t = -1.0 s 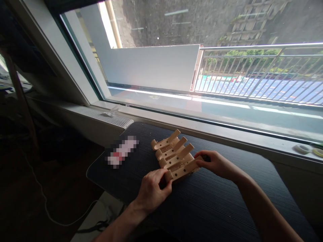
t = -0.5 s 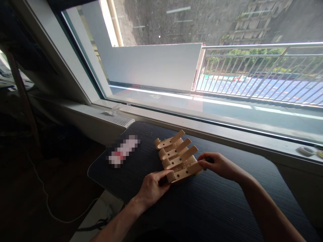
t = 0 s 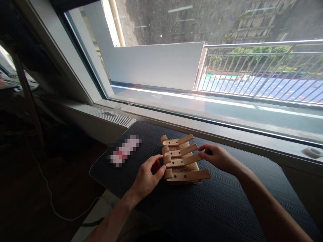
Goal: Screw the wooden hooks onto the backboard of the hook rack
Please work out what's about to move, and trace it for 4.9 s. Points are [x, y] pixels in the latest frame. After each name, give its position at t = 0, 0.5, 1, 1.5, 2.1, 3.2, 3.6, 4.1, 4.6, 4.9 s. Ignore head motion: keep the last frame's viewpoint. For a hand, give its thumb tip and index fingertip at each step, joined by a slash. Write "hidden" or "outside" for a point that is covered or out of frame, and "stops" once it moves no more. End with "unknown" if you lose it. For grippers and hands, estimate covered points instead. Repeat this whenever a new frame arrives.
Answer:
black-handled screwdriver: [206, 151] [193, 151] [186, 152] [187, 154] [183, 152] [184, 153] [181, 155] [180, 155] [181, 154] [184, 153]
right hand: [200, 151]/[199, 151] [192, 141]/[191, 143] [184, 144]/[184, 147] [184, 154]/[186, 157] [184, 153]/[184, 155] [184, 152]/[189, 156] [184, 150]/[188, 156] [180, 153]/[188, 158] [182, 148]/[187, 154] [188, 151]/[188, 154]

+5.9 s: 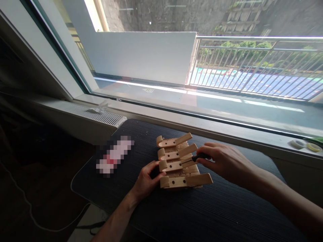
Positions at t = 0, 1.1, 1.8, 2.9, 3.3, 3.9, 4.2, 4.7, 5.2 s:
black-handled screwdriver: [197, 157] [182, 161] [183, 161] [184, 160] [185, 161] [180, 161] stops
left hand: [164, 172]/[165, 164] [164, 173]/[165, 165] [164, 173]/[165, 165] [180, 171]/[179, 166] [179, 172]/[177, 166] [159, 158]/[161, 154] [161, 170]/[159, 162] [160, 172]/[162, 162] [161, 171]/[163, 163]
right hand: [200, 158]/[199, 158] [186, 155]/[188, 162] [187, 157]/[192, 162] [189, 155]/[191, 163] [191, 158]/[193, 165] [184, 156]/[187, 164] [184, 158]/[187, 160] stops

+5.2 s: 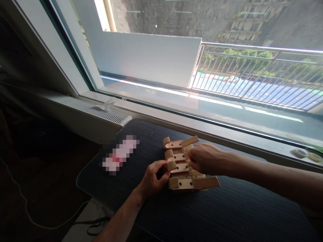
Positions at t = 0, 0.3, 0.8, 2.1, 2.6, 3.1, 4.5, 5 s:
black-handled screwdriver: [191, 163] [192, 164] [194, 162] stops
right hand: [191, 161]/[195, 164] [197, 164]/[194, 166] [196, 163]/[194, 163] [200, 159]/[199, 164] [200, 160]/[201, 165] [199, 158]/[200, 162] [196, 158]/[200, 160] [196, 158]/[201, 163]

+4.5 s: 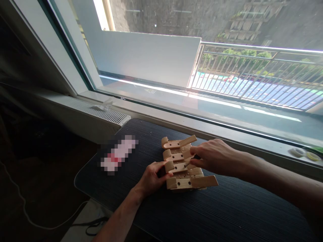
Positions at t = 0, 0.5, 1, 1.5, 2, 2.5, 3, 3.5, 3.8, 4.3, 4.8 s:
wooden hook rack: [185, 163] [185, 163] [185, 163] [184, 163] [184, 163] [184, 163] [184, 163] [186, 164] [187, 163] [187, 163] [195, 164]
black-handled screwdriver: [194, 158] [193, 160] [192, 160] [191, 160] [190, 161] [205, 152] [210, 165] [211, 163] [212, 164] [214, 165] [233, 166]
left hand: [171, 174]/[170, 165] [171, 175]/[170, 165] [171, 174]/[171, 165] [171, 174]/[170, 165] [171, 173]/[170, 165] [171, 174]/[171, 164] [171, 175]/[171, 165] [173, 176]/[173, 164] [174, 177]/[174, 164] [174, 176]/[174, 165] [179, 167]/[180, 162]
right hand: [194, 157]/[199, 160] [194, 158]/[199, 163] [192, 158]/[199, 164] [193, 156]/[200, 163] [192, 154]/[199, 161] [199, 153]/[202, 155] [206, 159]/[207, 165] [205, 157]/[211, 164] [207, 158]/[211, 166] [208, 158]/[216, 167] [231, 161]/[227, 165]

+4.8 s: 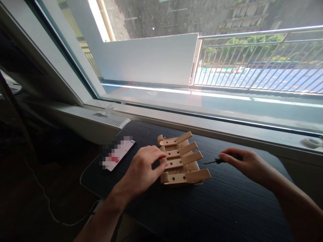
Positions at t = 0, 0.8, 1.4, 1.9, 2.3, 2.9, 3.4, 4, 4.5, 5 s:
wooden hook rack: [181, 159] [182, 161] [178, 161] [173, 159] [173, 160] [176, 159] [175, 161] [179, 161] [181, 162] [181, 163]
black-handled screwdriver: [222, 160] [235, 169] [196, 158] [178, 156] [186, 153] [182, 156] [182, 158] [215, 166] [210, 164] [208, 165]
left hand: [165, 163]/[167, 158] [181, 166]/[177, 164] [170, 157]/[173, 150] [158, 161]/[162, 153] [162, 158]/[166, 154] [181, 173]/[177, 168] [178, 173]/[174, 171] [181, 169]/[178, 163] [184, 168]/[182, 166] [183, 168]/[182, 166]
right hand: [218, 155]/[217, 159] [236, 167]/[230, 167] [189, 158]/[191, 162] [175, 154]/[178, 159] [183, 153]/[187, 159] [181, 153]/[185, 159] [186, 159]/[187, 162] [219, 161]/[217, 162] [204, 158]/[204, 162] [203, 159]/[203, 164]

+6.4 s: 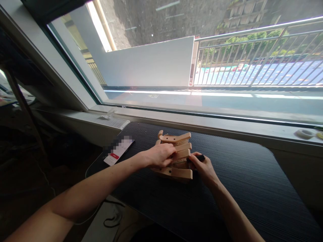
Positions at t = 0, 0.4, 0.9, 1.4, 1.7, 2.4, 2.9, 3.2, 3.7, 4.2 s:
black-handled screwdriver: [196, 159] [212, 158] [189, 151] [209, 156] [194, 154] [191, 149] [194, 160] stops
left hand: [172, 161]/[173, 159] [174, 158]/[174, 155] [173, 160]/[173, 156] [173, 153]/[172, 154] [170, 150]/[171, 150] [171, 148]/[170, 149] [172, 149]/[171, 150] [171, 150]/[171, 151] [172, 157]/[172, 158] [172, 158]/[171, 159]
right hand: [190, 154]/[191, 161] [208, 152]/[210, 157] [180, 148]/[182, 152] [198, 151]/[196, 153] [184, 154]/[184, 154] [183, 151]/[183, 147] [187, 162]/[186, 160] stops

